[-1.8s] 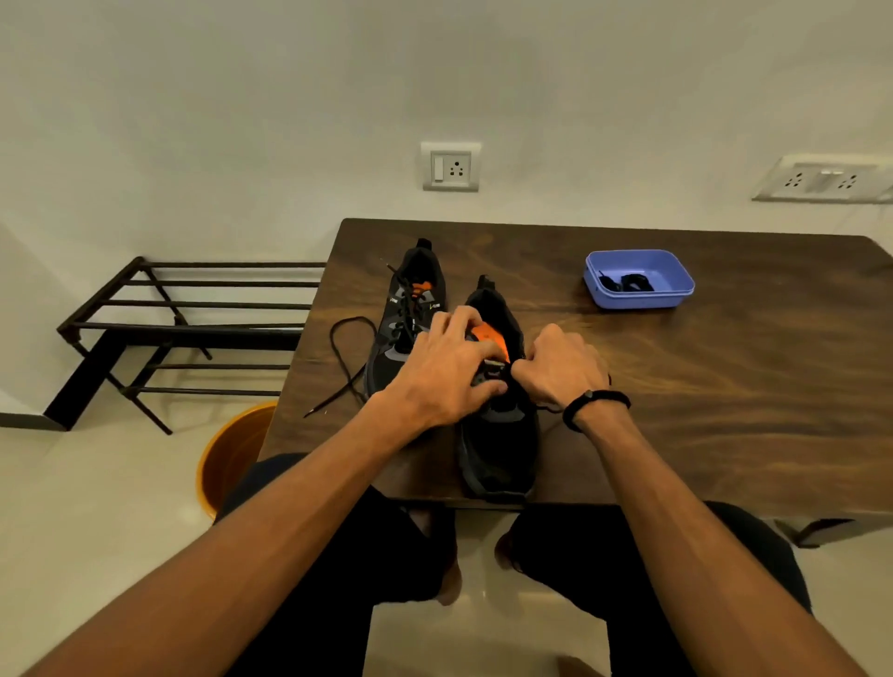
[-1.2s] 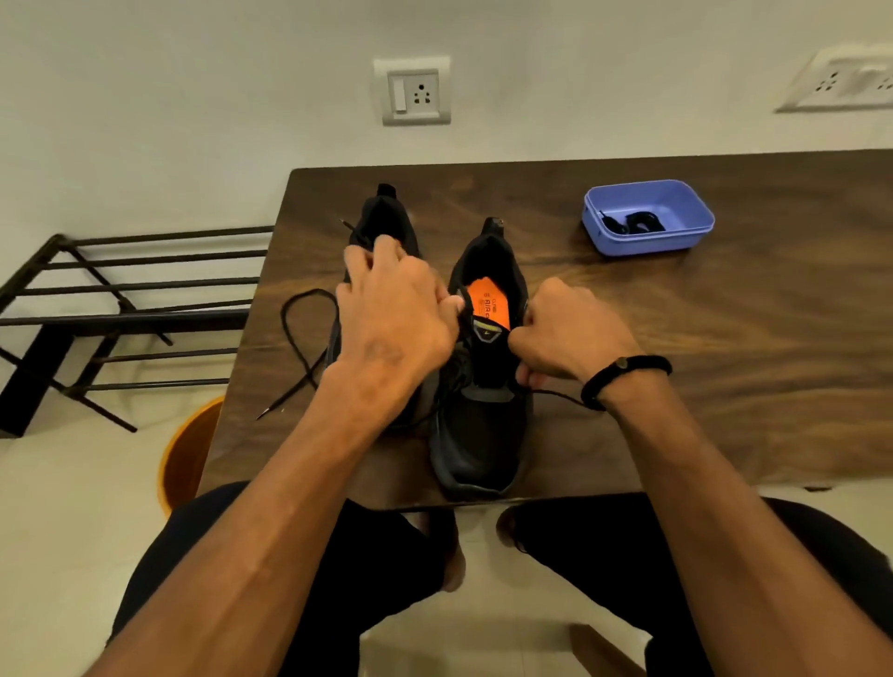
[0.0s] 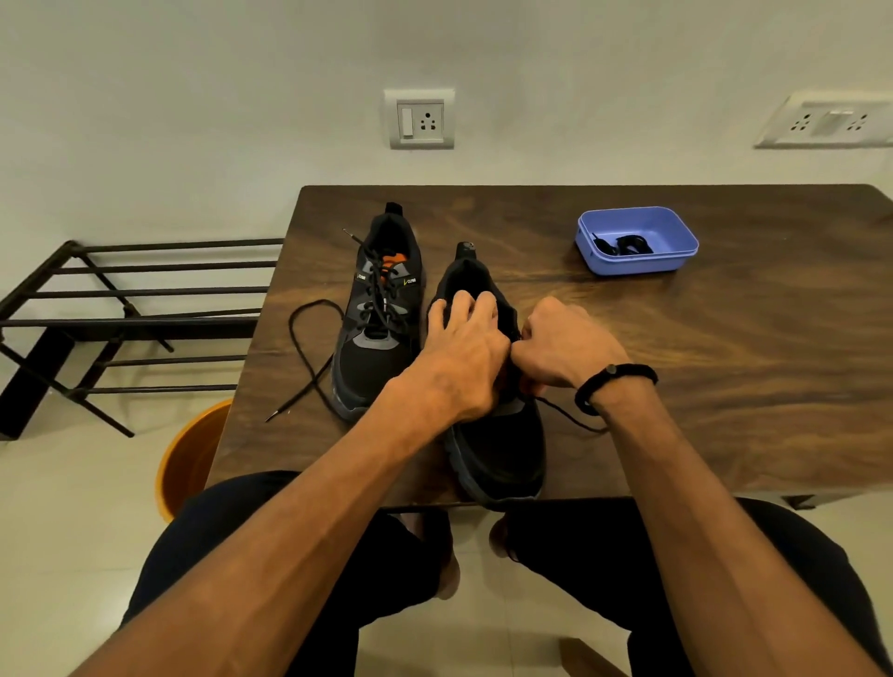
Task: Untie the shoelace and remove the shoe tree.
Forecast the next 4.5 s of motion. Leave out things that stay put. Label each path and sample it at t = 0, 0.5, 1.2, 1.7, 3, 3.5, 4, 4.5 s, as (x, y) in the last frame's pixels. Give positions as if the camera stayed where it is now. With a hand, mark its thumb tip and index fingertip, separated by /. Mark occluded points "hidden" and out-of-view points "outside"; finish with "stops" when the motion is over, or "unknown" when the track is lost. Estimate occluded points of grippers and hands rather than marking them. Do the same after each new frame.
black sneaker with orange insole: (500, 398) (484, 366) (477, 391) (486, 390) (478, 381) (470, 374) (466, 370) (472, 387)
black shoelace: (513, 377) (498, 339) (502, 349) (494, 356) (488, 348) (447, 331) (429, 316) (485, 360)
left hand: (504, 376)/(492, 339) (478, 328)/(484, 357) (501, 341)/(499, 321) (482, 380)/(482, 354) (482, 377)/(486, 350) (418, 278)/(404, 270) (378, 263)/(367, 255) (476, 359)/(465, 333)
right hand: (514, 346)/(525, 363) (520, 348)/(526, 351) (488, 348)/(508, 352) (501, 345)/(515, 352) (490, 345)/(506, 348) (492, 346)/(507, 352) (486, 347)/(500, 349) (488, 349)/(507, 342)

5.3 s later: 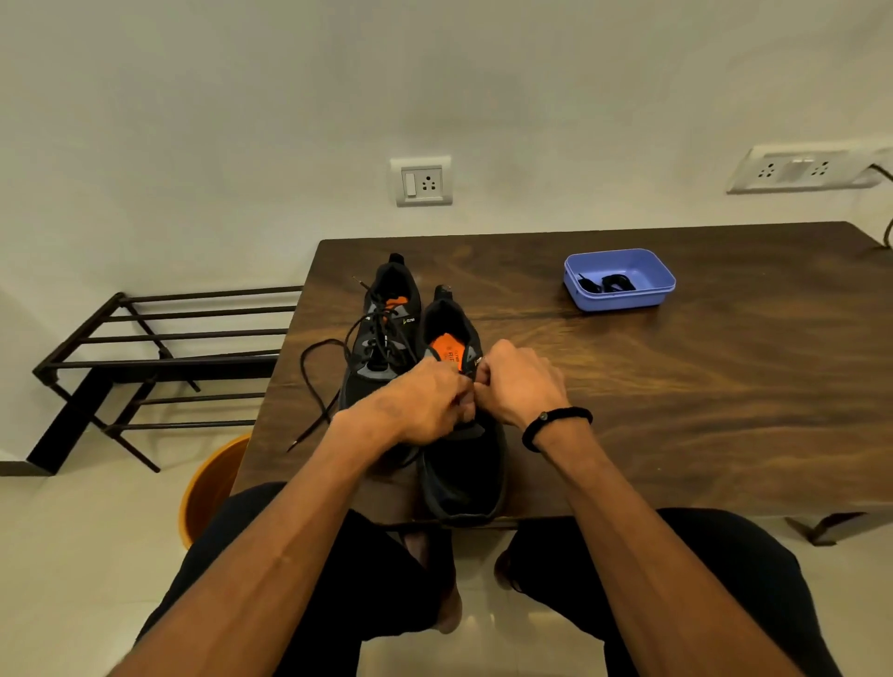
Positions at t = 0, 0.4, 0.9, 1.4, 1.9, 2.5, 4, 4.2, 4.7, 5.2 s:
black sneaker with orange insole: (465, 430) (456, 411) (443, 431) (455, 433) (460, 404) (458, 408) (457, 421) (462, 411) stops
black shoelace: (472, 377) (437, 389) (407, 368) (449, 392) (462, 376) (457, 379) (457, 392) (472, 364) (501, 356) (487, 376)
left hand: (465, 404)/(457, 413) (423, 369)/(426, 382) (396, 334)/(389, 327) (463, 415)/(428, 381) (462, 416)/(420, 411) (459, 409)/(419, 414) (458, 408)/(423, 411) (462, 410)/(423, 411) (460, 405)/(436, 409) (456, 406)/(442, 414)
right hand: (473, 385)/(484, 381) (471, 386)/(489, 379) (431, 406)/(451, 421) (451, 389)/(462, 413) (476, 347)/(471, 356) (468, 408)/(451, 386) (472, 399)/(448, 393) (503, 355)/(475, 339) (497, 340)/(472, 326) (501, 386)/(489, 381)

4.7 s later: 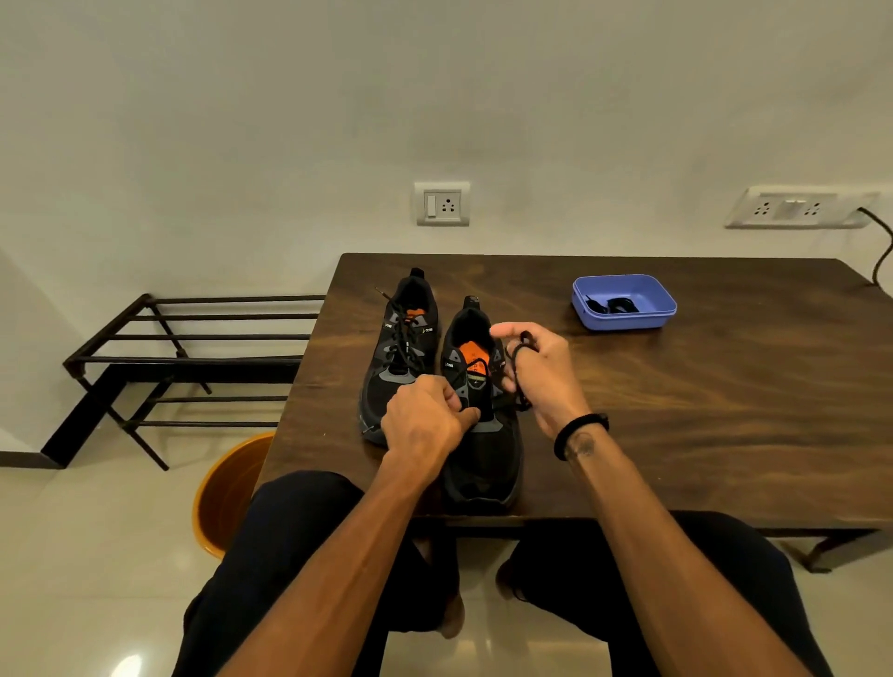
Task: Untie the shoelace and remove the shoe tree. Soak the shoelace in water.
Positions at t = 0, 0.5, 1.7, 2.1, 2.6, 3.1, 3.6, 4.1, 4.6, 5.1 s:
black shoelace: (518, 363) (502, 382) (500, 401) (497, 396) (522, 397) (504, 375) (315, 344) (196, 430) (202, 476) (215, 534)
left hand: (476, 408)/(455, 410) (473, 409)/(460, 415) (474, 409)/(459, 414) (474, 408)/(461, 415) (479, 410)/(461, 417) (482, 395)/(466, 348) (316, 346)/(315, 353) (170, 418)/(169, 427) (192, 445)/(193, 433) (252, 373)/(253, 361)
right hand: (514, 348)/(492, 335) (515, 392)/(504, 387) (482, 423)/(484, 405) (488, 407)/(492, 408) (522, 412)/(532, 411) (490, 381)/(496, 383) (327, 341)/(330, 349) (212, 420)/(202, 400) (241, 431)/(216, 420) (281, 378)/(268, 378)

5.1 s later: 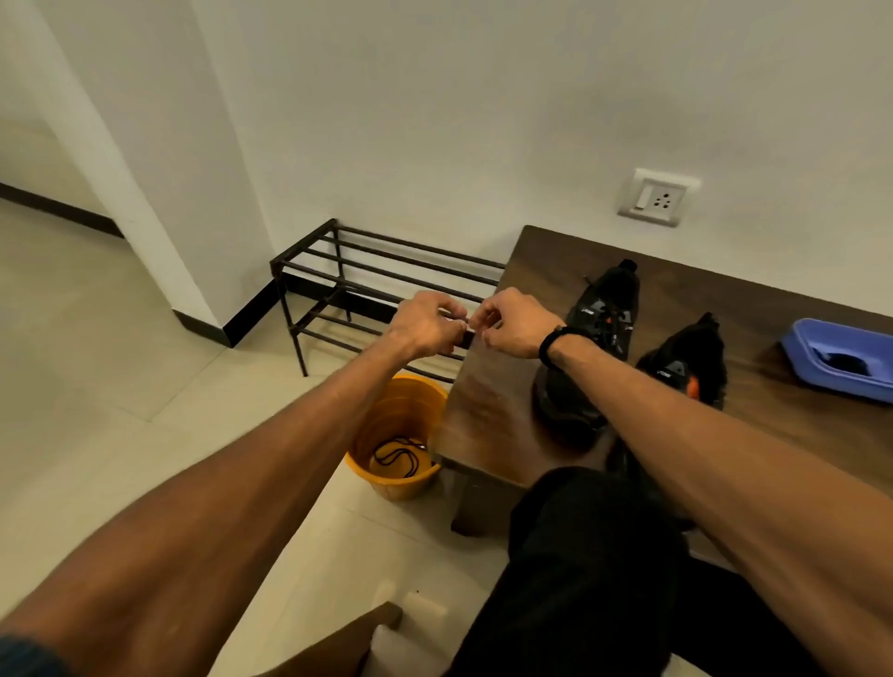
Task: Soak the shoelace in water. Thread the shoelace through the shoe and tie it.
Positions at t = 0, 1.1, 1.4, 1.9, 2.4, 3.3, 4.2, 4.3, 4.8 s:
black shoelace from a coil: (830, 359) (830, 359) (821, 355) (830, 344) (808, 359) (882, 336) (890, 337) (835, 303) (854, 375)
left hand: (465, 320)/(462, 309) (836, 356)/(857, 359) (800, 363)/(815, 365) (815, 325)/(811, 319) (826, 317)/(822, 318) (811, 243)/(810, 246) (869, 255)/(847, 298) (763, 192)/(779, 230) (836, 370)/(815, 385)
right hand: (485, 333)/(472, 330) outside/(892, 375) (828, 347)/(856, 349) (848, 340)/(856, 342) (836, 343)/(841, 334) (863, 349)/(850, 366) (847, 341)/(866, 374) (848, 364)/(887, 401) (816, 373)/(837, 392)

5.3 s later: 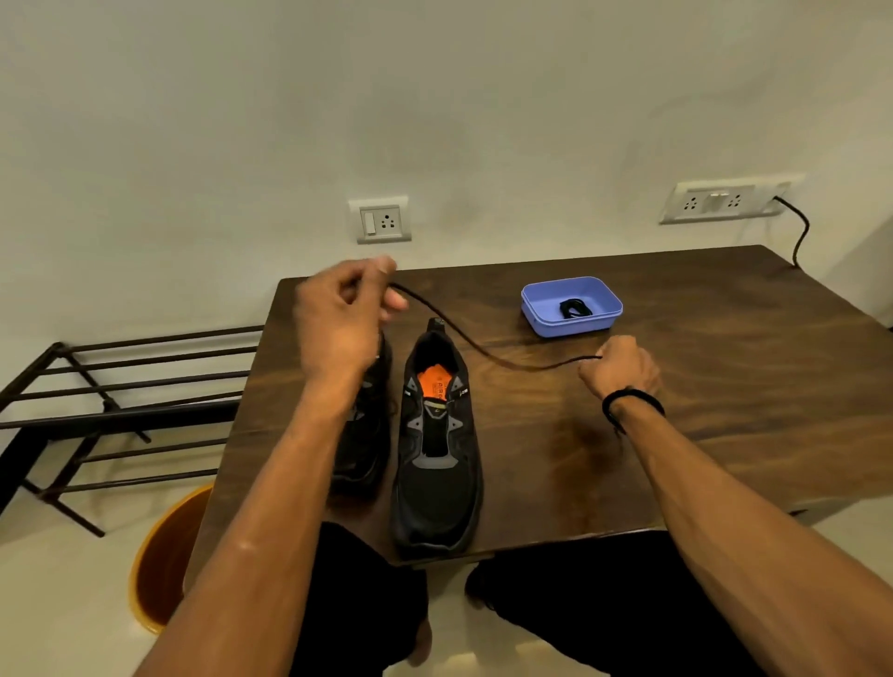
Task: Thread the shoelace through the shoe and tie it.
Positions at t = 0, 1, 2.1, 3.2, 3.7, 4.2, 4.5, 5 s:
black shoelace from a coil: (488, 355) (507, 402) (512, 436) (529, 380) (514, 390) (503, 395) (502, 398) (496, 513)
left hand: (387, 261)/(392, 265) (460, 432)/(446, 401) (425, 415)/(432, 424) (446, 442)/(451, 451) (441, 448)/(452, 451) (438, 463)/(430, 439) (397, 411)/(392, 385) (410, 374)/(414, 378)
right hand: (592, 370)/(599, 364) (544, 270)/(521, 272) (479, 376)/(480, 368) (463, 448)/(467, 454) (458, 446)/(458, 452) (454, 462)/(430, 429) (433, 461)/(447, 442) (422, 392)/(433, 372)

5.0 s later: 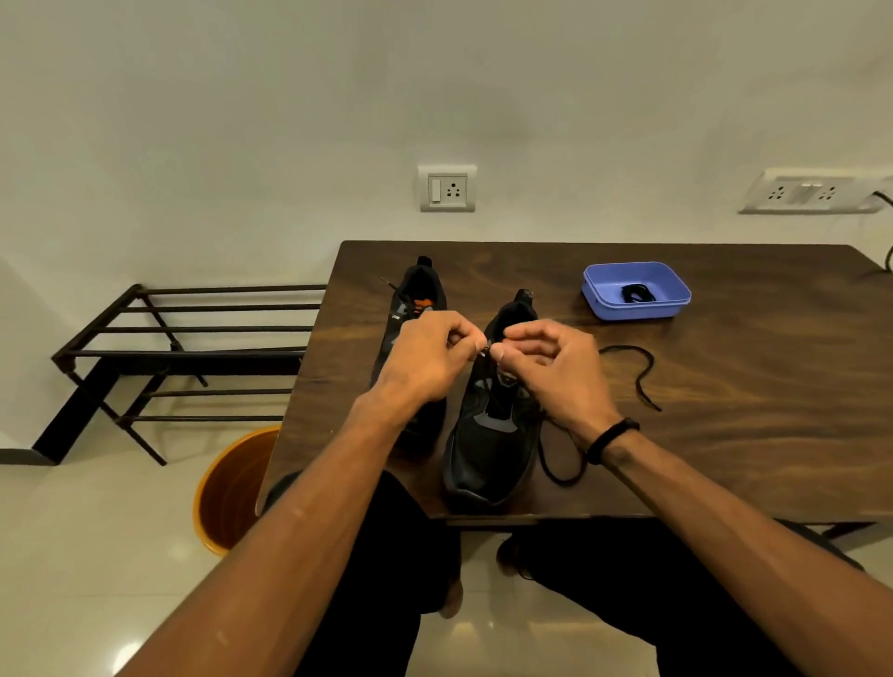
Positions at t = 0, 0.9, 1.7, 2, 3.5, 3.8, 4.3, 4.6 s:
black shoelace from a coil: (558, 477) (564, 415) (567, 369) stops
left hand: (482, 336)/(485, 340) (477, 395)/(491, 393) (461, 413)/(470, 404) (456, 413)/(470, 409) (463, 424)/(468, 416) (470, 431)/(471, 417) (475, 409)/(474, 412) (386, 316)/(386, 318)
right hand: (494, 354)/(504, 336) (521, 345)/(514, 340) (493, 408)/(490, 415) (502, 417)/(493, 417) (490, 414)/(491, 415) (497, 413)/(494, 418) (494, 413)/(489, 418) (470, 407)/(479, 415)

